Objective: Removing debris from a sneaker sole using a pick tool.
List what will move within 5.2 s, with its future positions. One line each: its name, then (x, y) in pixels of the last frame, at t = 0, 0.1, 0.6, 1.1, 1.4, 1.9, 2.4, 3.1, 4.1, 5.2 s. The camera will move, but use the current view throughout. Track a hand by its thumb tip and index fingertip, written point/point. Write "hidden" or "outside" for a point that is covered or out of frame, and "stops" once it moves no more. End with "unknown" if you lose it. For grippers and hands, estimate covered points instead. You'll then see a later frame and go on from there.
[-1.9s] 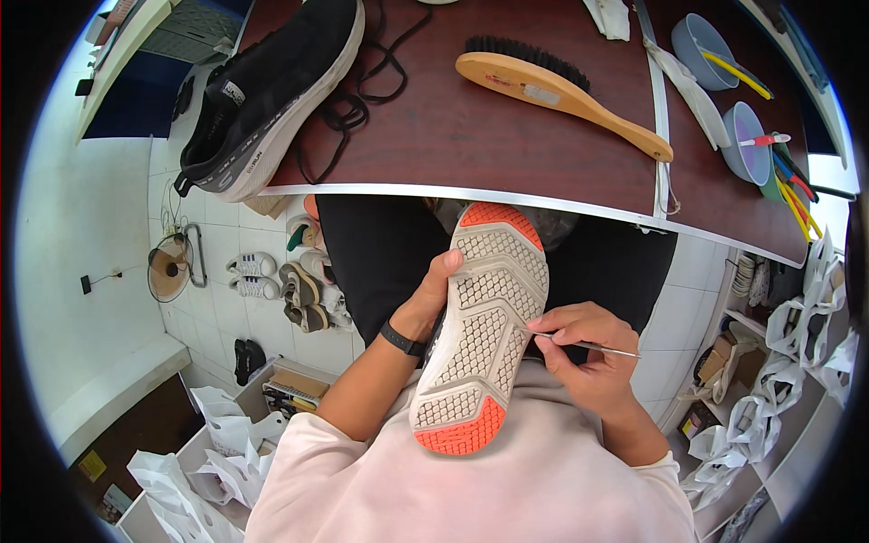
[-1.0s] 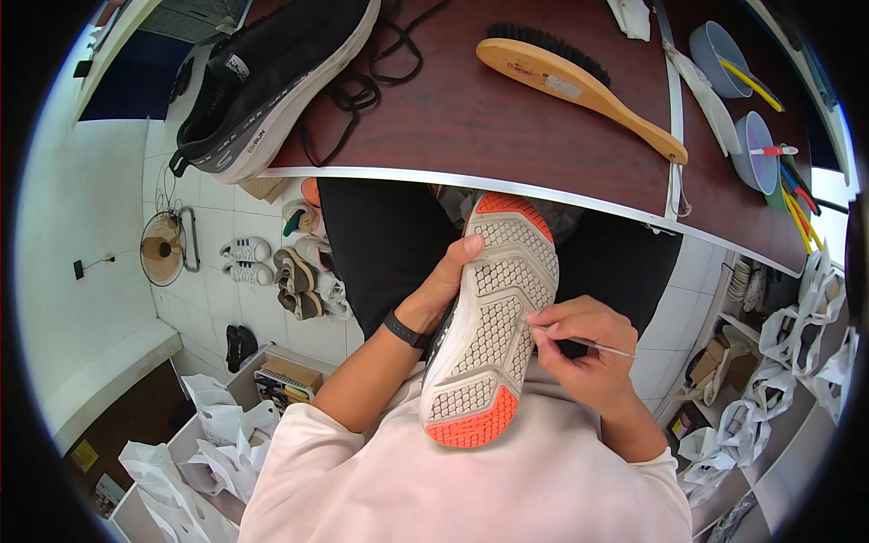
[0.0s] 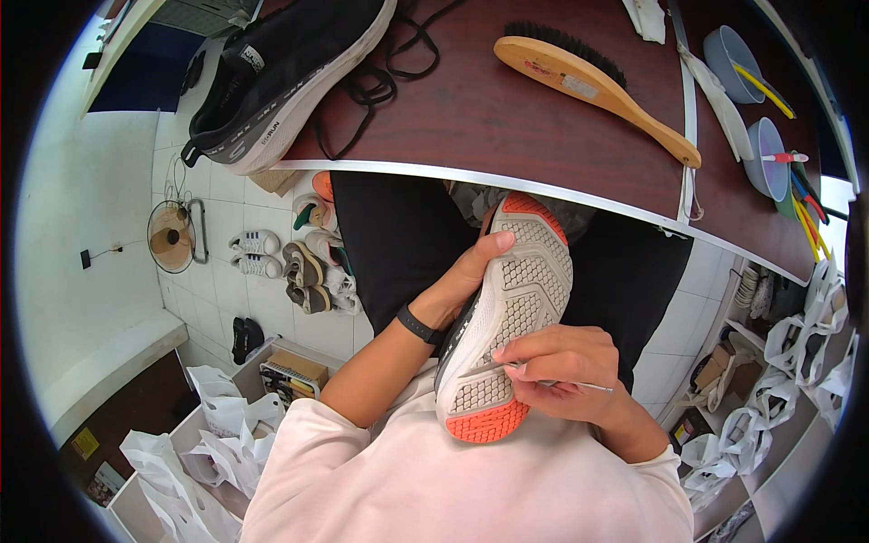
thin metal pick tool: (554, 377) (553, 372) (546, 350) (591, 354) (570, 358) (560, 357) (562, 299) (571, 348) (571, 339) (575, 340)
left hand: (510, 233)/(545, 238) (514, 233)/(544, 237) (516, 234)/(541, 236) (521, 236)/(543, 241) (515, 232)/(545, 240) (514, 228)/(533, 229) (515, 230)/(507, 212) (514, 224)/(494, 211) stops
right hand: (508, 373)/(517, 371) (507, 369)/(522, 369) (516, 364)/(523, 357) (537, 358)/(552, 358) (522, 363)/(546, 356) (517, 360)/(533, 356) (530, 324)/(548, 308) (533, 348)/(559, 347) (525, 339)/(555, 336) (528, 337)/(561, 334)

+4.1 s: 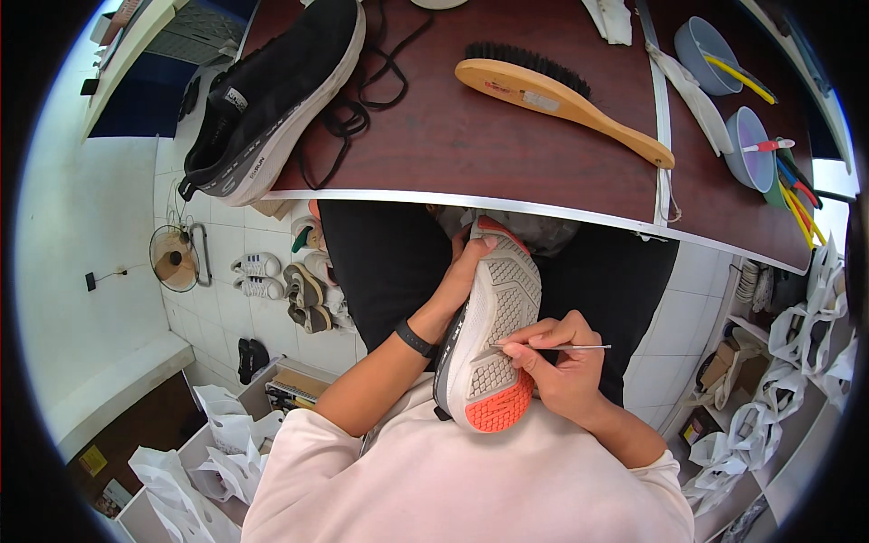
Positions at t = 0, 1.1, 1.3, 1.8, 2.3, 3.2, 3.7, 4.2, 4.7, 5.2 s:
thin metal pick tool: (553, 348) (556, 349) (554, 350) (551, 334) (554, 324) (553, 354) (556, 348) (549, 346) (558, 347) (559, 351)
right hand: (507, 350)/(537, 346) (510, 347)/(542, 344) (506, 347)/(538, 348) (505, 337)/(535, 337) (513, 334)/(540, 327) (506, 340)/(536, 350) (509, 335)/(538, 344) (507, 337)/(535, 343) (511, 332)/(539, 345) (510, 345)/(542, 346)

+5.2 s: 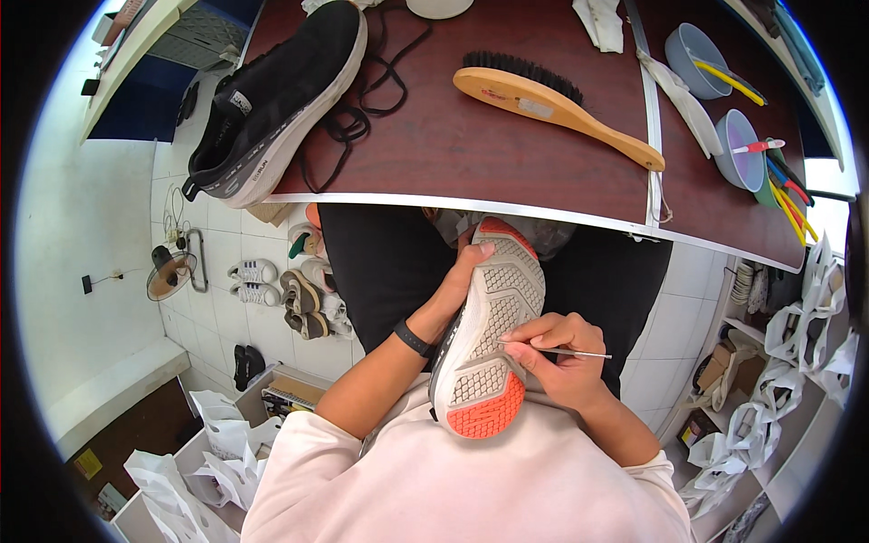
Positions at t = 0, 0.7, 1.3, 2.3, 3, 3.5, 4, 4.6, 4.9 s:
thin metal pick tool: (555, 350) (542, 367) (545, 372) (549, 373) (551, 357) (542, 368) (544, 384) (535, 393) (542, 381)
right hand: (508, 345)/(538, 346) (497, 352)/(528, 360) (500, 353)/(530, 363) (507, 350)/(535, 358) (506, 345)/(535, 353) (501, 355)/(530, 361) (501, 357)/(529, 369) (498, 362)/(522, 377) (498, 357)/(526, 368)

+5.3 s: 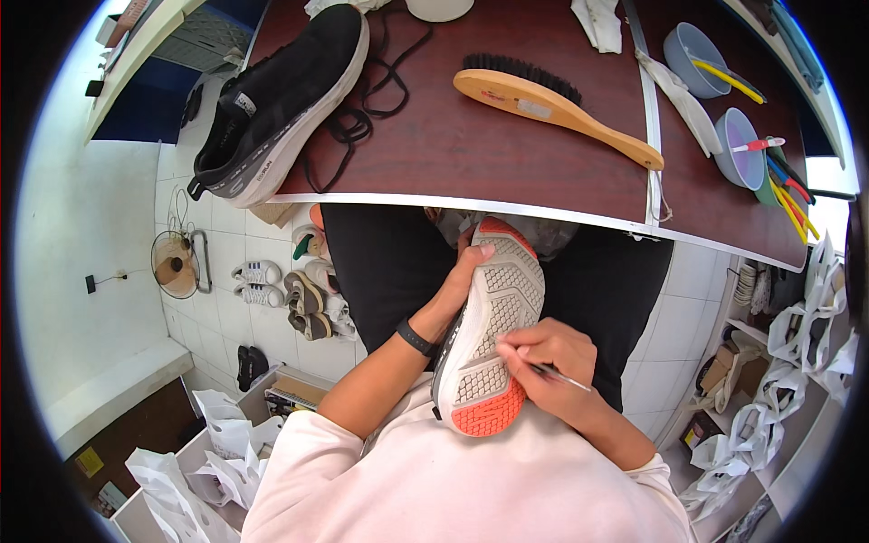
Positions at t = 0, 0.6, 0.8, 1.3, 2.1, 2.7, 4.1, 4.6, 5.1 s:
thin metal pick tool: (545, 368) (546, 377) (536, 389) (532, 380) (534, 373) (541, 378) (539, 387) (543, 387) (526, 388)
left hand: (488, 246)/(496, 233) (483, 246)/(519, 249) (484, 249)/(513, 245) (488, 253)/(495, 235) (486, 253)/(491, 233) (486, 255)/(491, 233) (480, 253)/(503, 245) (478, 249)/(519, 257) (482, 254)/(509, 246)
right hand: (504, 345)/(532, 352) (501, 366)/(531, 368) (495, 365)/(521, 374) (497, 355)/(522, 369) (500, 350)/(523, 363) (504, 358)/(530, 368) (502, 371)/(529, 379) (503, 372)/(532, 378) (496, 363)/(518, 373)

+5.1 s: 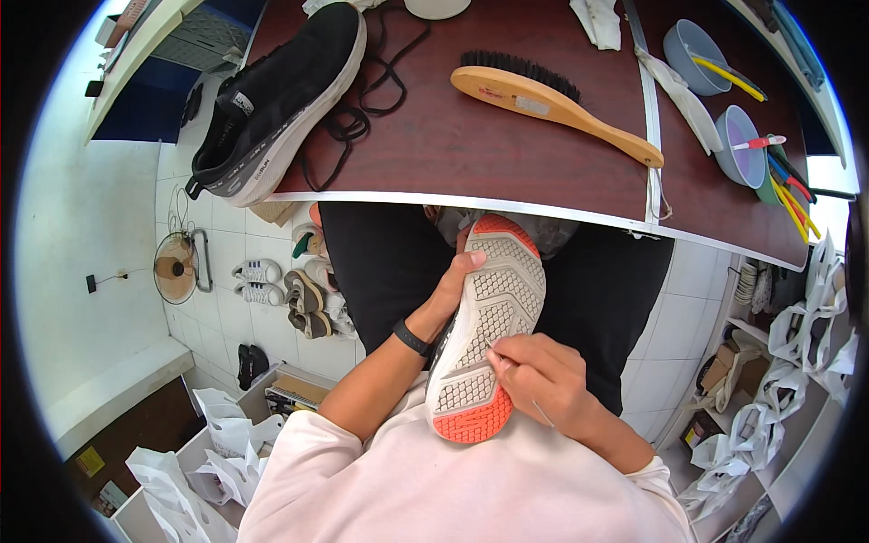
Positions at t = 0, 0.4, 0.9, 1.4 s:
thin metal pick tool: (523, 388) (534, 372) (529, 358) (527, 354)
right hand: (493, 363)/(515, 373) (498, 355)/(524, 365) (497, 339)/(520, 349) (497, 332)/(521, 342)

